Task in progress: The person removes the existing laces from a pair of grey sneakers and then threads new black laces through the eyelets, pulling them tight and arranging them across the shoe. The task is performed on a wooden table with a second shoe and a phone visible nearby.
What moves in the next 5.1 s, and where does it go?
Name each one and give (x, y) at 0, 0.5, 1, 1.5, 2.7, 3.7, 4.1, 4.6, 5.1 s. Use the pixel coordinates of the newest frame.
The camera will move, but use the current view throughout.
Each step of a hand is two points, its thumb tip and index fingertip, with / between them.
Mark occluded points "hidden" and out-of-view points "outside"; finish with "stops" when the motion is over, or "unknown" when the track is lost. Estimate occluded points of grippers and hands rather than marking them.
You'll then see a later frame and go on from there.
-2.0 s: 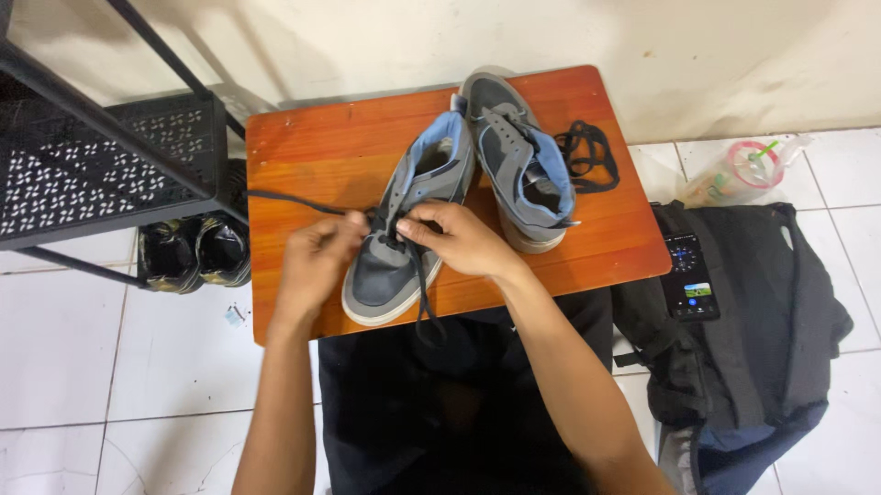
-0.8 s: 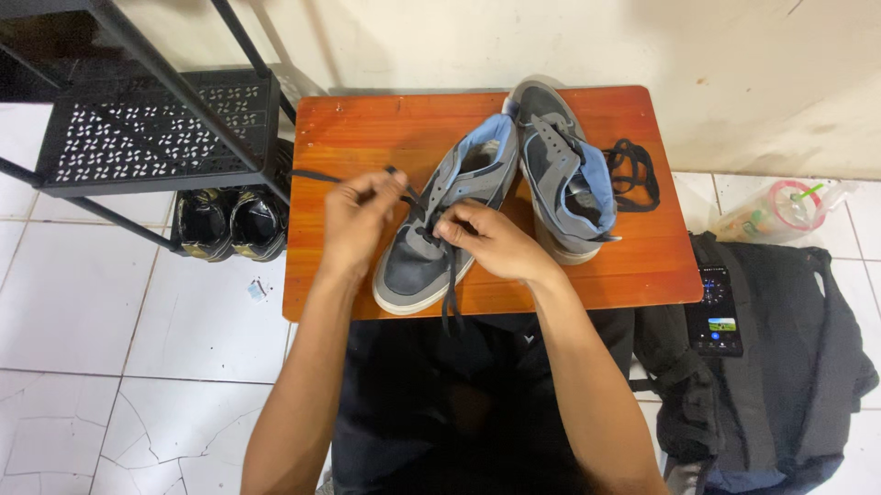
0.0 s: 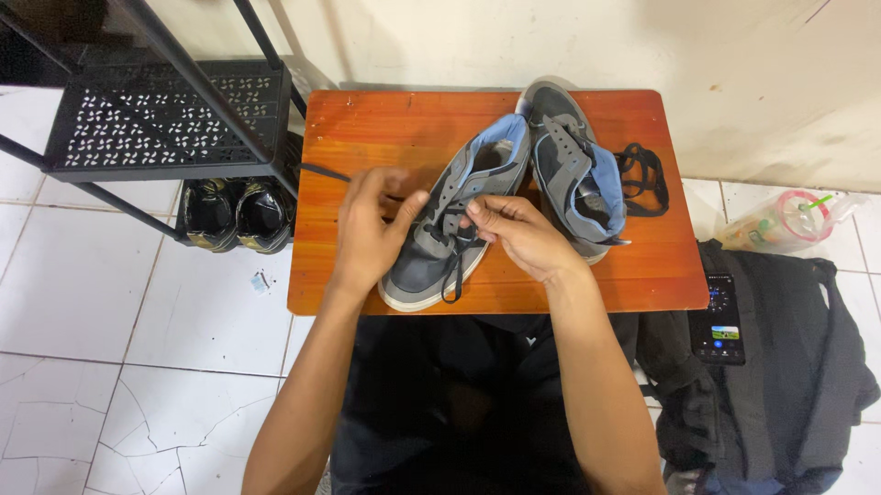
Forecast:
black shoelace: (438, 226) (421, 202) (423, 210) (415, 199) (432, 216) (420, 195) (425, 204) (427, 207) (403, 178)
left hand: (424, 198)/(407, 183) (353, 145)/(353, 141) (415, 190)/(401, 195) (399, 170)/(391, 186) (432, 215)/(435, 203) (394, 148)/(379, 125) (411, 177)/(398, 180) (432, 187)/(428, 195) (415, 213)/(416, 201)
right hand: (472, 208)/(463, 228) (464, 217)/(460, 236) (450, 241)/(459, 235) (460, 248)/(463, 239) (459, 209)/(457, 219) (453, 209)/(447, 207) (451, 215)/(448, 216) (453, 218)/(446, 209) (478, 223)/(461, 195)

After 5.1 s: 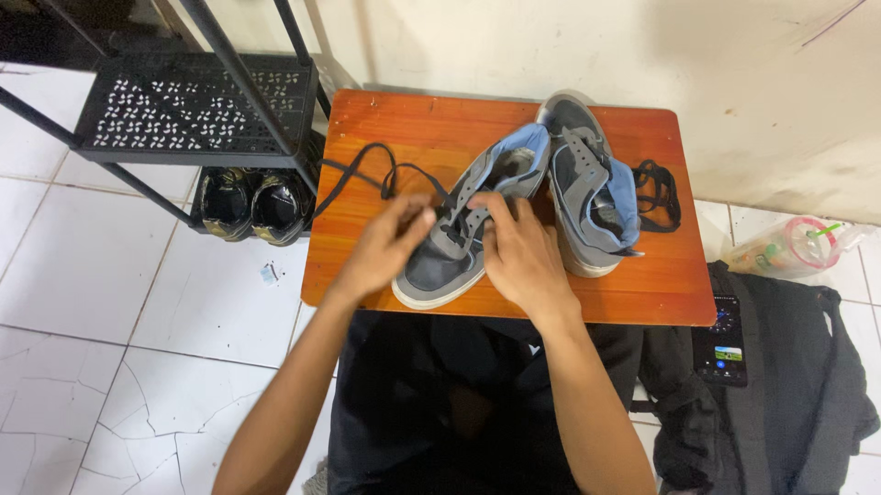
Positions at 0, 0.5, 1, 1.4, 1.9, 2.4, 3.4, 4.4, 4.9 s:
grey sneaker with blue lining: (471, 212) (455, 222) (452, 221) (454, 230) (457, 228) (458, 236) (459, 228) stops
black shoelace: (420, 182) (420, 182) (420, 182) (447, 275) (471, 260) (462, 275) (356, 267) (406, 204) (496, 263)
left hand: (430, 215)/(431, 205) (490, 324)/(481, 284) (438, 215)/(438, 194) (439, 249)/(433, 229) (459, 249)/(471, 200) (465, 243)/(470, 211) (508, 270)/(517, 254) outside/(18, 152) (498, 284)/(499, 274)
right hand: (491, 229)/(476, 200) (502, 210)/(495, 158) (490, 260)/(490, 244) (483, 268)/(480, 254) (473, 281)/(480, 269) (538, 300)/(532, 276) (651, 309)/(602, 255) (516, 213)/(517, 202) (525, 304)/(513, 236)

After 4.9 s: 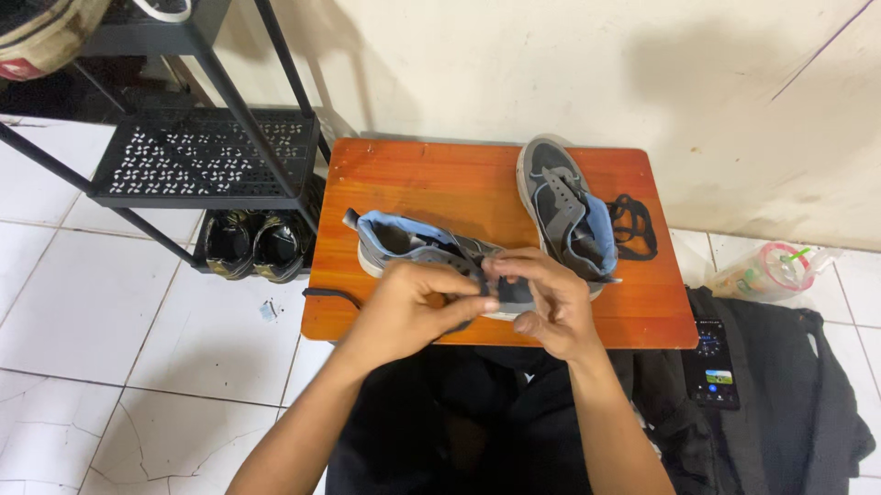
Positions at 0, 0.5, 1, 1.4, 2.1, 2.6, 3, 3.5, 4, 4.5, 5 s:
grey sneaker with blue lining: (440, 257) (440, 257) (440, 257) (440, 257) (447, 260) (451, 267) (451, 270) (451, 273) (448, 270) stops
black shoelace: (485, 287) (478, 293) (495, 292) (491, 289) (457, 297) (452, 304) (441, 309) (440, 309) (449, 308) (456, 294) (457, 290)
left hand: (486, 305)/(486, 296) (495, 324)/(487, 316) (494, 319)/(495, 309) (493, 325)/(493, 316) (451, 251)/(472, 244) (467, 242)/(472, 240) (468, 242)/(469, 244) (468, 241)/(469, 243) (482, 241)/(477, 245) (487, 214)/(476, 226) (474, 191)/(474, 199)
right hand: (511, 323)/(497, 261) (489, 321)/(482, 279) (500, 297)/(492, 270) (496, 296)/(494, 273) (484, 260)/(489, 251) (473, 261)/(481, 269) (462, 266)/(474, 281) (468, 264)/(478, 280) (472, 255)/(477, 268) (495, 258)/(490, 265) (481, 234)/(486, 230)

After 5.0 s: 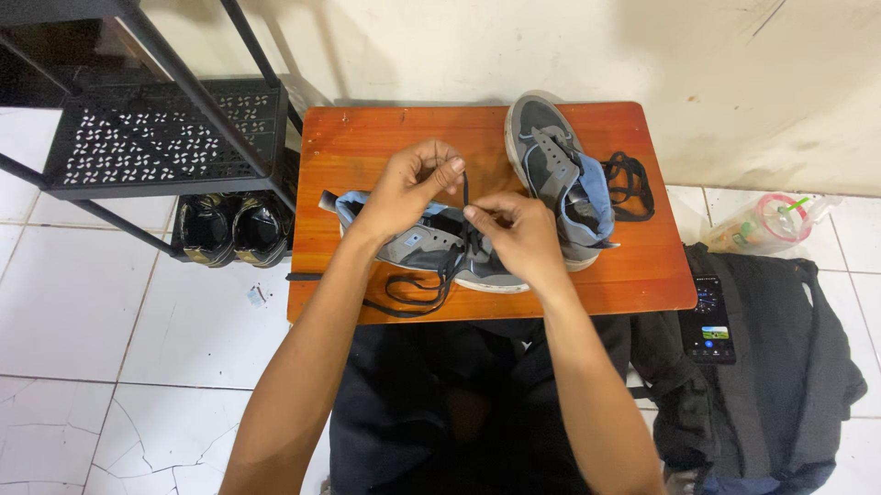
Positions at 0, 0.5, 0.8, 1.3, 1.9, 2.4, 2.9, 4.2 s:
black shoelace: (446, 272) (437, 261) (427, 240) (451, 134) (473, 187) (459, 200) (462, 199) (425, 33)
left hand: (458, 165)/(458, 173) (444, 179)/(444, 181) (445, 178)/(446, 179) (468, 208)/(464, 215) (424, 161)/(429, 155) (475, 209)/(473, 208) (453, 182)/(458, 182) (422, 273)/(414, 244)
right hand: (468, 211)/(474, 205) (456, 215)/(460, 217) (455, 205)/(460, 208) (492, 69)/(480, 69) (479, 182)/(471, 181) (490, 176)/(489, 152) (477, 196)/(475, 207) (499, 238)/(488, 156)

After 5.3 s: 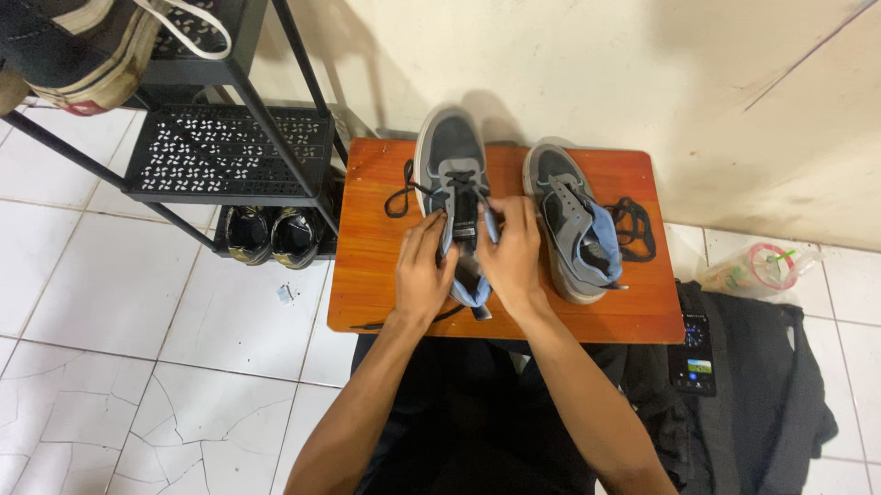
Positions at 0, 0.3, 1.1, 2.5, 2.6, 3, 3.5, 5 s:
grey sneaker with blue lining: (457, 203) (452, 181) (477, 187) (477, 185) (476, 184) (475, 172) (462, 224) (452, 251)
black shoelace: (457, 187) (457, 187) (457, 187) (457, 187) (457, 187) (457, 187) (525, 243) (439, 264)
left hand: (454, 246)/(443, 219) (457, 221)/(433, 202) (473, 241)/(464, 234) (470, 248)/(475, 237) (469, 248)/(472, 235) (466, 239)/(447, 206) (426, 232)/(442, 205) (437, 317)/(422, 272)
right hand: (482, 218)/(494, 205) (483, 219)/(496, 210) (506, 225)/(523, 223) (507, 225)/(518, 221) (506, 224)/(519, 220) (505, 224)/(521, 209) (478, 269)/(485, 268) (495, 283)/(501, 260)

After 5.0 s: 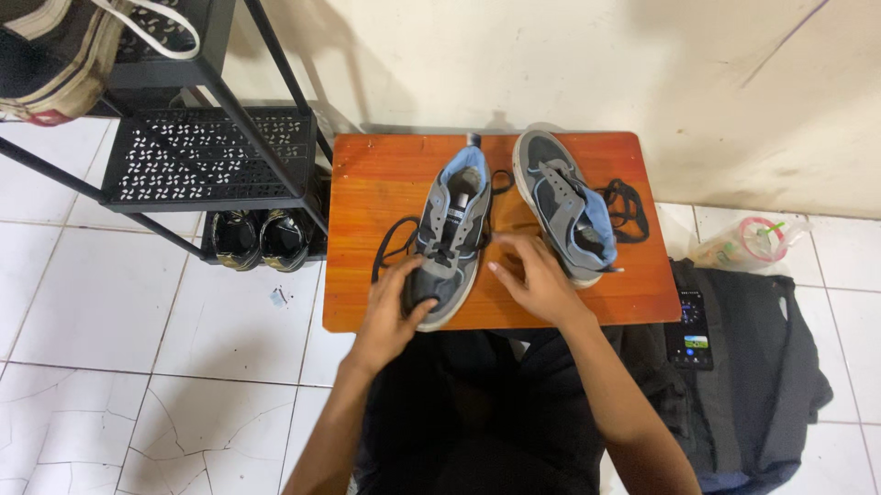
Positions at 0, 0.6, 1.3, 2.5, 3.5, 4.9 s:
grey sneaker with blue lining: (449, 237) (458, 237) (457, 233) (450, 255) (450, 255) (447, 237)
black shoelace: (436, 250) (440, 252) (476, 255) (487, 243) (517, 234) (436, 244)
left hand: (437, 303)/(419, 259) (455, 297)/(453, 277) (466, 260)/(464, 251) (514, 194)/(513, 184) (440, 245)/(439, 217) (432, 231)/(439, 225)
right hand: (493, 266)/(498, 243) (492, 280)/(495, 267) (564, 243)/(561, 221) (483, 310)/(477, 282) (743, 185)/(725, 188) (444, 235)/(445, 229)

